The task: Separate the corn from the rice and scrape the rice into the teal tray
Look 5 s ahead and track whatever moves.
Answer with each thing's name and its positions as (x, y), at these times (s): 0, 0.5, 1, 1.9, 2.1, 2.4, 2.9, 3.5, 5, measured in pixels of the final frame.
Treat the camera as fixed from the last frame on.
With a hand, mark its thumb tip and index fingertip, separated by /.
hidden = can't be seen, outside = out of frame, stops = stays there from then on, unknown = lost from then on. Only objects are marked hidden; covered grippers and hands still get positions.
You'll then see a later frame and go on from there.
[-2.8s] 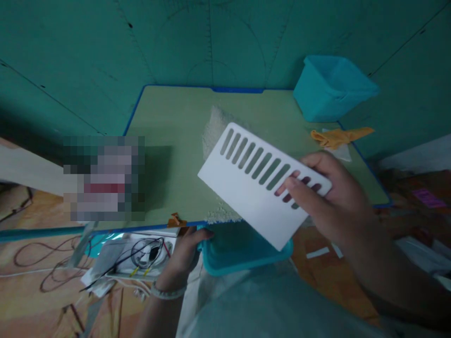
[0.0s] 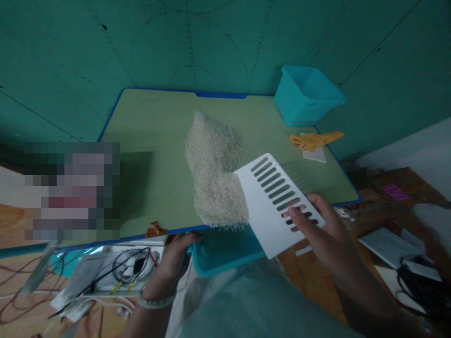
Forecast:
white slotted plastic scraper: (276, 204) (299, 175) (287, 180) (293, 210) (291, 171) (272, 158) (268, 179) (277, 193) (282, 208)
right hand: (288, 206)/(293, 212) (317, 177)/(329, 180) (306, 177)/(311, 179) (311, 207)/(319, 209) (307, 172)/(319, 174) (285, 153)/(295, 153) (283, 176)/(293, 173) (296, 188)/(303, 187) (302, 203)/(306, 209)

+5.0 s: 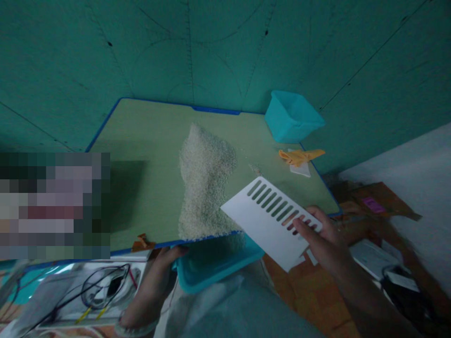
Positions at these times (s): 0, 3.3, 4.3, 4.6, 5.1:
white slotted plastic scraper: (272, 221) (304, 169) (276, 145) (255, 149) (254, 173)
right hand: (290, 216)/(294, 222) (320, 170)/(325, 174) (287, 139)/(294, 143) (266, 143)/(272, 146) (264, 168)/(269, 171)

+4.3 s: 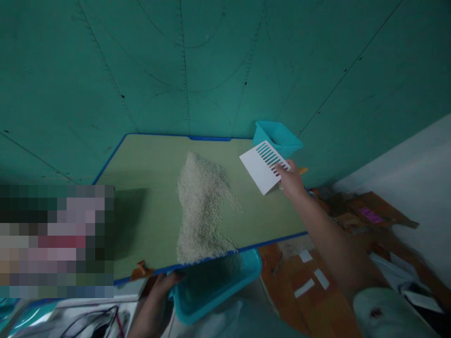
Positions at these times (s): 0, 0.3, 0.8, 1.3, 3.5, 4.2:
white slotted plastic scraper: (264, 166) (246, 171) (246, 193) (264, 197) (246, 187) (254, 230)
right hand: (273, 161)/(280, 164) (255, 166)/(261, 168) (254, 189)/(259, 191) (276, 193)/(282, 195) (257, 177)/(263, 177) (267, 218)/(272, 218)

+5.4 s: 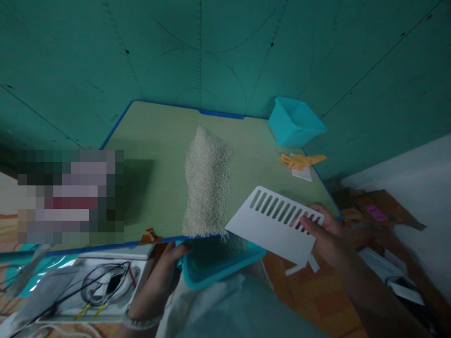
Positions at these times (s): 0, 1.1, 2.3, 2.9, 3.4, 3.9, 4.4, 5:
white slotted plastic scraper: (276, 223) (252, 154) (289, 191) (273, 225) (254, 181) (213, 179) (209, 194) (213, 192)
shallow teal tray: (222, 262) (216, 260) (219, 259) (220, 262) (218, 261) (210, 262) stops
pile of white rice: (208, 182) (208, 185) (207, 184) (206, 182) (203, 182) (205, 212) (204, 160) (204, 157)
left hand: (192, 246)/(191, 241) (183, 246)/(183, 236) (188, 247)/(185, 242) (191, 247)/(189, 240) (186, 250)/(185, 239) (177, 253)/(176, 238) stops
right hand: (300, 213)/(302, 214) (261, 145)/(270, 146) (306, 186)/(311, 188) (294, 214)/(295, 218) (275, 180)/(283, 177) (226, 167)/(235, 164) (223, 181)/(232, 175) (228, 177)/(237, 173)

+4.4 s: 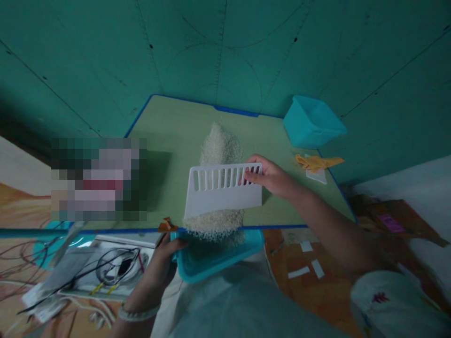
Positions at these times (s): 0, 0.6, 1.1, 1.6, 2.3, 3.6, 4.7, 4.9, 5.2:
white slotted plastic scraper: (224, 189) (228, 187) (234, 147) (225, 165) (226, 188) (235, 191) (211, 189) (189, 190) (183, 180)
pile of white rice: (219, 156) (220, 152) (216, 186) (214, 194) (220, 156) (220, 159) (213, 136) (213, 136) (218, 160)
right hand: (239, 177)/(247, 172) (245, 173)/(253, 170) (247, 140)/(257, 139) (239, 154)/(247, 152) (242, 176)/(249, 173) (252, 180)/(257, 178) (227, 184)/(232, 185) (195, 191)/(206, 192) (185, 183)/(197, 184)

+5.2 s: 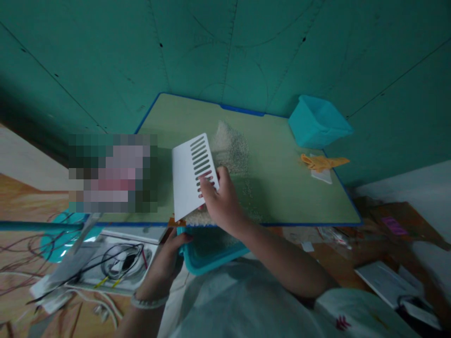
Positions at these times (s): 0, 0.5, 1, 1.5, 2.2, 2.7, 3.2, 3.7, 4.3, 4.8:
white slotted plastic scraper: (194, 175) (193, 168) (193, 171) (208, 162) (230, 177) (202, 185) (242, 180) (306, 192) (265, 187) (299, 191)
shallow teal tray: (222, 247) (223, 247) (223, 248) (222, 248) (225, 248) (224, 247) (226, 247) (232, 247) stops
pile of white rice: (228, 157) (228, 155) (228, 155) (216, 204) (225, 139) (232, 159) (225, 139) (230, 169) (229, 170) (231, 167)
left hand: (195, 237)/(195, 217) (196, 236)/(196, 215) (195, 237)/(196, 217) (194, 236)/(195, 219) (196, 235)/(195, 229) (196, 237)/(196, 217) (198, 234)/(197, 221) (203, 233)/(201, 224) stops
right hand: (196, 178)/(207, 180) (197, 172)/(208, 173) (197, 174)/(208, 175) (211, 163)/(222, 166) (234, 178)/(243, 181) (208, 186)/(217, 187) (253, 182)/(259, 184) (317, 194)/(324, 196) (276, 187)/(278, 190) (311, 192)/(316, 196)

